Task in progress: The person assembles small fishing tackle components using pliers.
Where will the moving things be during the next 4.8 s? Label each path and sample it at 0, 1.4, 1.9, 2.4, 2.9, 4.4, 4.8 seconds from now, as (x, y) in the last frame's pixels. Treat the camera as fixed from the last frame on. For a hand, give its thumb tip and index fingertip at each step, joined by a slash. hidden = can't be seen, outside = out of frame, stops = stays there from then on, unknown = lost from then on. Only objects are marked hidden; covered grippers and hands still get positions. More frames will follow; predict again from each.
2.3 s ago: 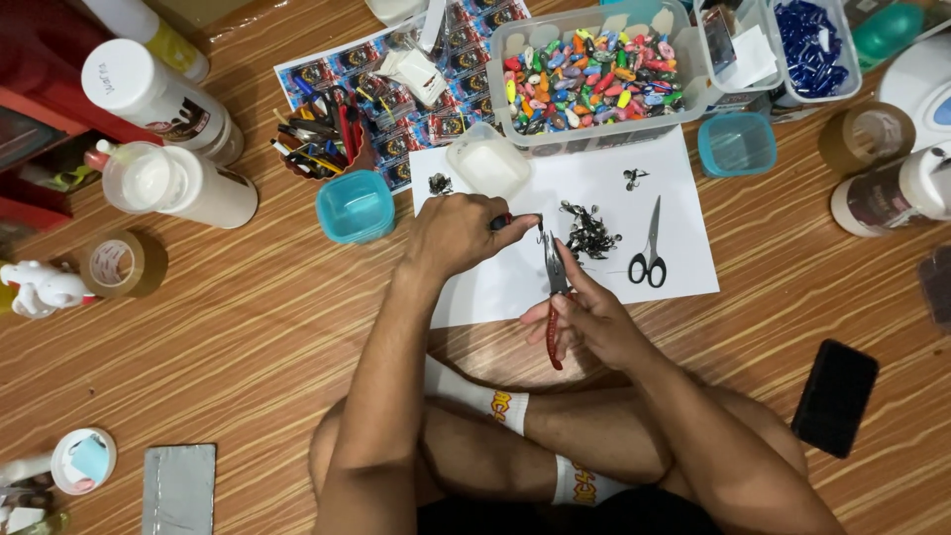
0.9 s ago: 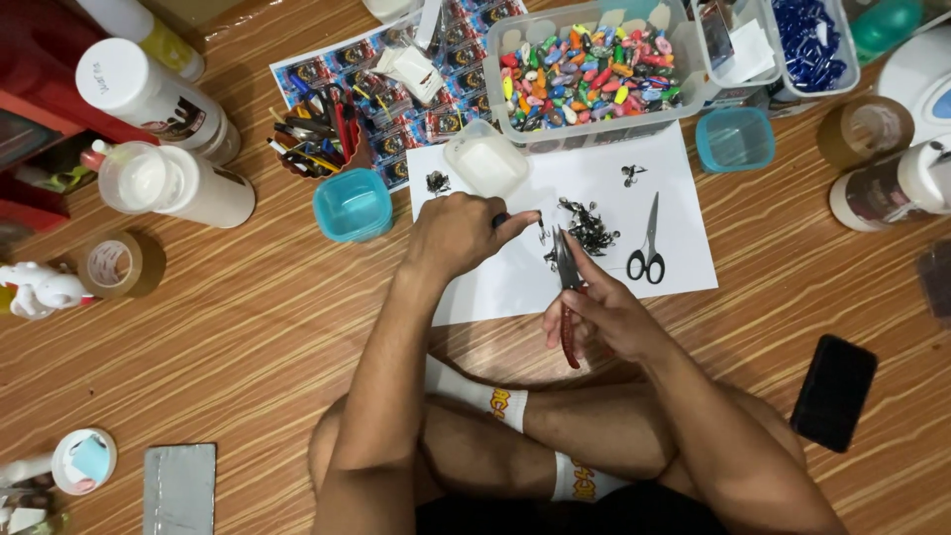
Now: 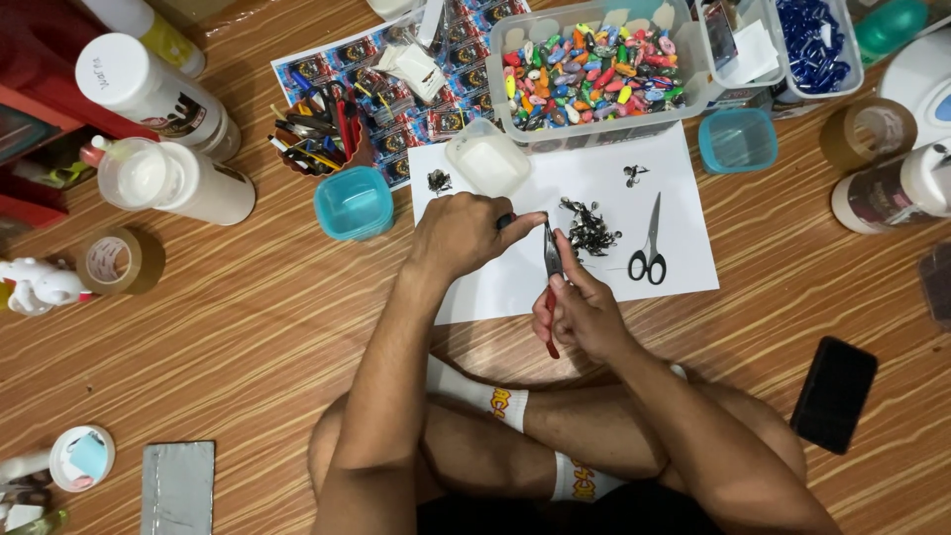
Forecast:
large red-handled needle-nose pliers: (554, 272) (582, 252) (601, 248) (585, 249) (628, 209) (625, 247) (625, 254)
small red-and-black pliers: (507, 220) (501, 225) (499, 223) (504, 226) (534, 211) (540, 225) (547, 229)
small black snap swivel: (547, 224) (537, 240) (536, 237) (546, 241) (574, 221) (581, 217) (578, 230)
left hand: (535, 221)/(501, 233) (527, 231)/(494, 235) (524, 227)/(493, 234) (531, 228)/(503, 240) (557, 213)/(555, 222) (566, 244)/(577, 223) (569, 248)/(580, 227)
right hand: (560, 279)/(560, 232) (602, 262)/(576, 246) (607, 267)/(592, 240) (551, 254)/(554, 244) (596, 217)/(592, 225) (632, 267)/(615, 238) (628, 270)/(609, 244)

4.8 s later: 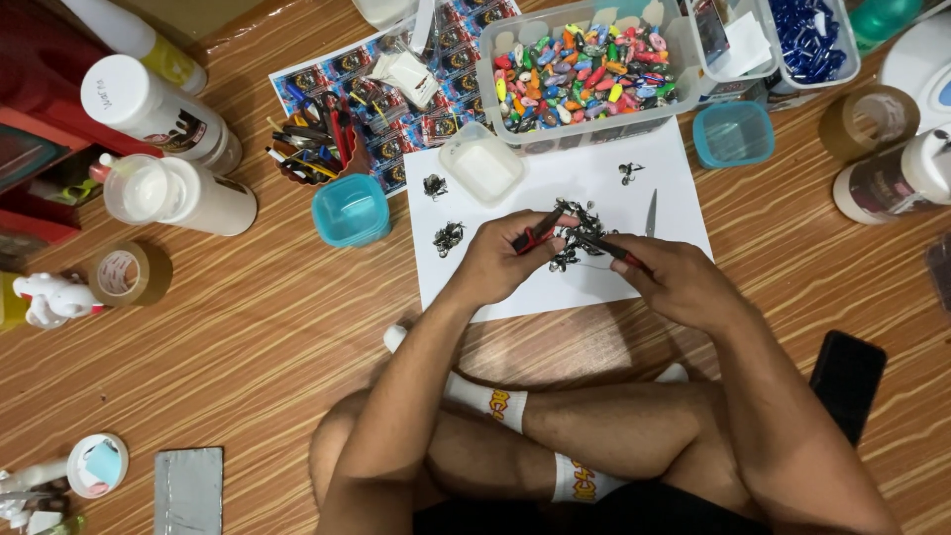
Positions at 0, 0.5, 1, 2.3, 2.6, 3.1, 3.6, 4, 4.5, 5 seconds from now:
large red-handled needle-nose pliers: (618, 253) (612, 253) (613, 256) (589, 232) (628, 208) (636, 204) (564, 255) (570, 245) (584, 231) (568, 240)
small red-and-black pliers: (538, 230) (536, 230) (535, 231) (535, 243) (527, 221) (519, 212) (511, 204) stops
small black snap swivel: (569, 230) (566, 234) (563, 232) (558, 253) (582, 229) (619, 191) stops
left hand: (561, 249)/(570, 227) (558, 252)/(568, 230) (557, 250)/(567, 230) (549, 261)/(543, 239) (545, 230)/(536, 229) (532, 223)/(534, 224) (524, 211)/(530, 210) (526, 207)/(530, 206) (524, 209)/(527, 212) (522, 207)/(524, 211)
right hand: (621, 268)/(602, 243) (619, 267)/(600, 247) (616, 271)/(598, 253) (571, 252)/(570, 247) (606, 219)/(606, 217) (622, 220)/(623, 212) (569, 260)/(566, 255) (571, 253)/(576, 249) (583, 242)/(590, 238) (568, 257)/(568, 248)

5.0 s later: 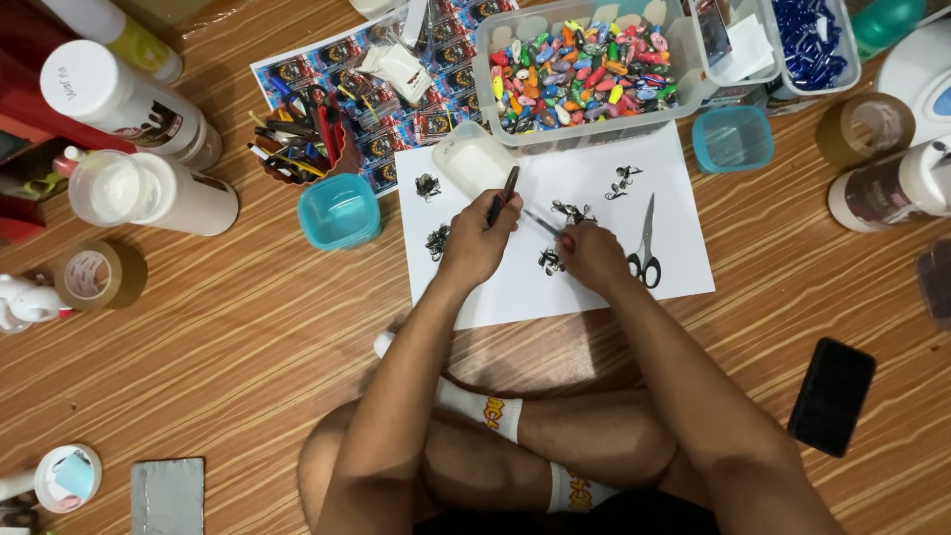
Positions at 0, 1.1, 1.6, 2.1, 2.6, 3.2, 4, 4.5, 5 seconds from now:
large red-handled needle-nose pliers: (562, 236) (586, 214) (585, 226) (603, 232) (599, 233) (579, 256) (546, 254) stops
small red-and-black pliers: (502, 198) (520, 201) (513, 198) (542, 210) (524, 217) (486, 204) stops
small black snap swivel: hidden (548, 209) (549, 213) (570, 209) (562, 208) (523, 204) (530, 205) stops
left hand: (517, 205)/(519, 208) (539, 212)/(541, 208) (539, 214)/(536, 205) (536, 225)/(547, 211) (526, 229)/(523, 229) (498, 209)/(477, 219) (513, 213)/(484, 224) (518, 206)/(487, 213) (515, 208)/(485, 214)
right hand: (562, 254)/(562, 244) (557, 223)/(559, 216) (552, 227)/(557, 220) (578, 217)/(585, 223) (572, 220)/(577, 228) (569, 274)/(566, 238) (550, 264)/(543, 211) (555, 258)/(545, 209) (548, 265)/(543, 207)

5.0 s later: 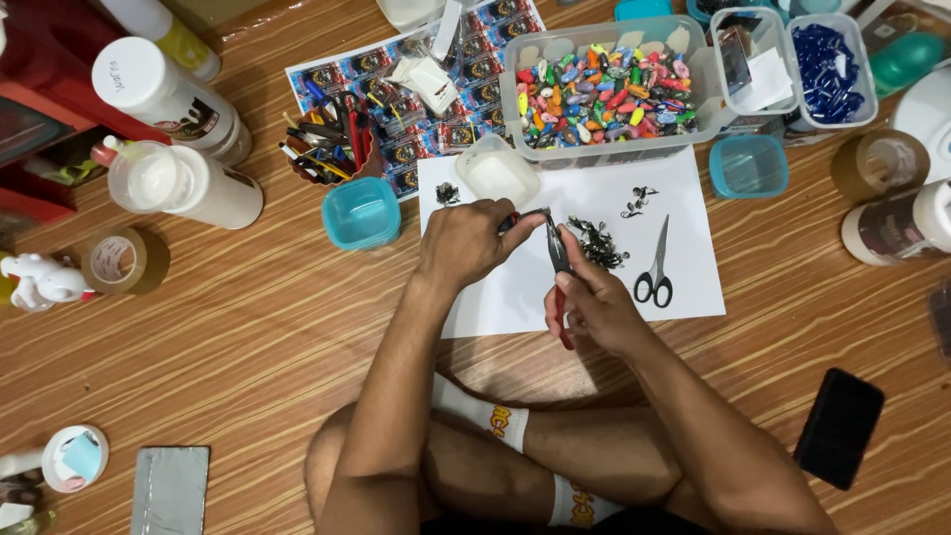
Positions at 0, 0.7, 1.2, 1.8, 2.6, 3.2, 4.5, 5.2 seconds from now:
large red-handled needle-nose pliers: (562, 267) (600, 255) (624, 226) (623, 239) (609, 257) (599, 259) (604, 234) (675, 206)
small red-and-black pliers: (513, 220) (521, 234) (537, 221) (536, 224) (532, 232) (530, 231) (543, 239) (535, 231)
small black snap swivel: (550, 218) (560, 233) (574, 243) (566, 223) (559, 230) (550, 232) (567, 248) hidden
left hand: (536, 222)/(505, 226) (546, 231)/(513, 252) (562, 234)/(564, 235) (558, 244)/(570, 219) (553, 248)/(565, 225) (547, 250)/(562, 230) (553, 260)/(553, 250) (548, 247)/(547, 239)
right hand: (564, 279)/(562, 223) (565, 253)/(569, 245) (593, 238)/(588, 242) (614, 248)/(603, 227) (608, 270)/(590, 249) (595, 269)/(587, 254) (577, 254)/(577, 241) (652, 216)/(653, 201)

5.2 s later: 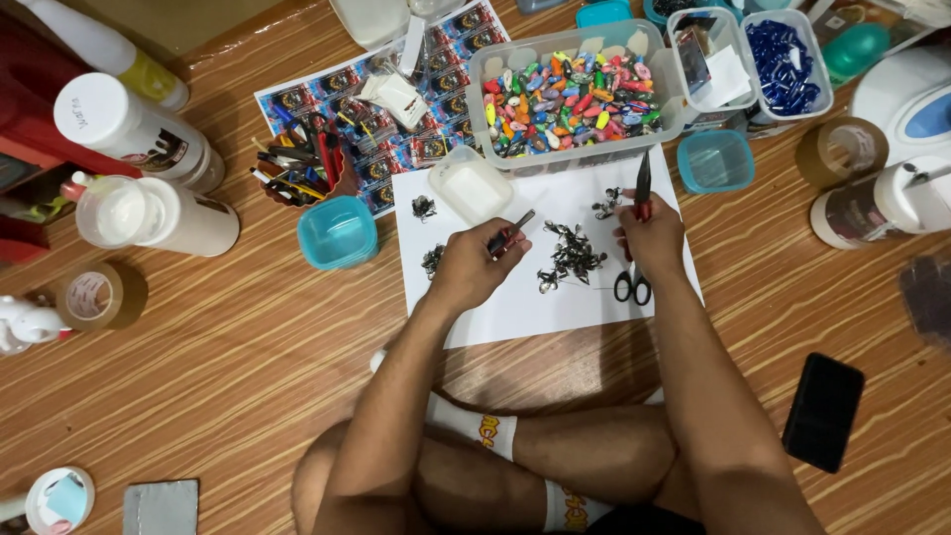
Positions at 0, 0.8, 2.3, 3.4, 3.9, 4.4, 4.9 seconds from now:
large red-handled needle-nose pliers: (642, 202) (567, 239) (592, 245) (600, 265) (594, 267) (572, 279) (570, 273)
small red-and-black pliers: (505, 235) (504, 231) (520, 234) (524, 261) (518, 263) (496, 255) (504, 268)
small black snap swivel: hidden hidden (553, 249) (561, 252) (557, 256) (529, 254) (538, 268)
left hand: (519, 250)/(518, 242) (516, 244)/(515, 240) (542, 248)/(540, 247) (535, 261)/(529, 276) (532, 266)/(514, 281) (509, 258)/(482, 272) (515, 274)/(491, 283)
right hand: (622, 213)/(621, 199) (567, 258)/(572, 247) (563, 254)/(566, 243) (572, 257)/(578, 263) (569, 257)/(573, 267) (570, 294)/(559, 264) (549, 281)/(549, 274)

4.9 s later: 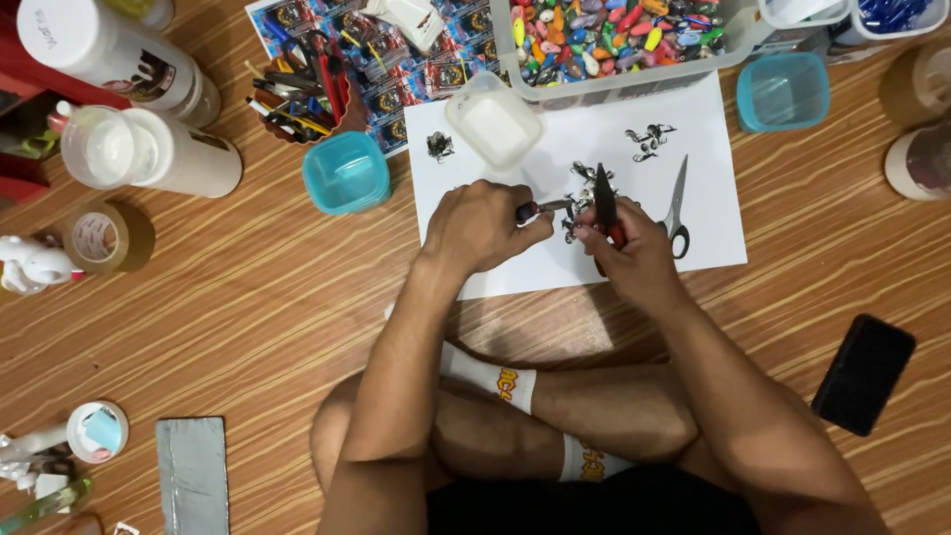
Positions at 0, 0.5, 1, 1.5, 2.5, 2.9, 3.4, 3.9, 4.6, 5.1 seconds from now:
large red-handled needle-nose pliers: (606, 218) (609, 232) (607, 227) (611, 220) (571, 244) (569, 239) (573, 238) (606, 227) (652, 180) (659, 167)
small red-and-black pliers: (530, 211) (532, 214) (532, 211) (532, 202) (515, 192) (514, 189) (515, 188) (517, 190) (533, 183) (526, 204)
small black snap swivel: (571, 213) (569, 218) (571, 215) (572, 202) (556, 189) (557, 182) (557, 184) (564, 193) hidden hidden
left hand: (543, 220)/(515, 228) (545, 220)/(516, 228) (546, 220)/(520, 226) (550, 210)/(519, 217) (532, 197)/(503, 210) (541, 183)/(508, 206) (544, 185)/(511, 197) (546, 186)/(514, 202) (550, 189)/(530, 189) (533, 220)/(515, 204)
right hand: (581, 228)/(583, 219) (582, 226)/(590, 220) (579, 229)/(587, 226) (578, 219)/(587, 221) (570, 258)/(569, 196) (574, 251)/(574, 195) (577, 250)/(571, 194) (592, 246)/(584, 213) (624, 181)/(616, 184) (636, 171)/(627, 173)

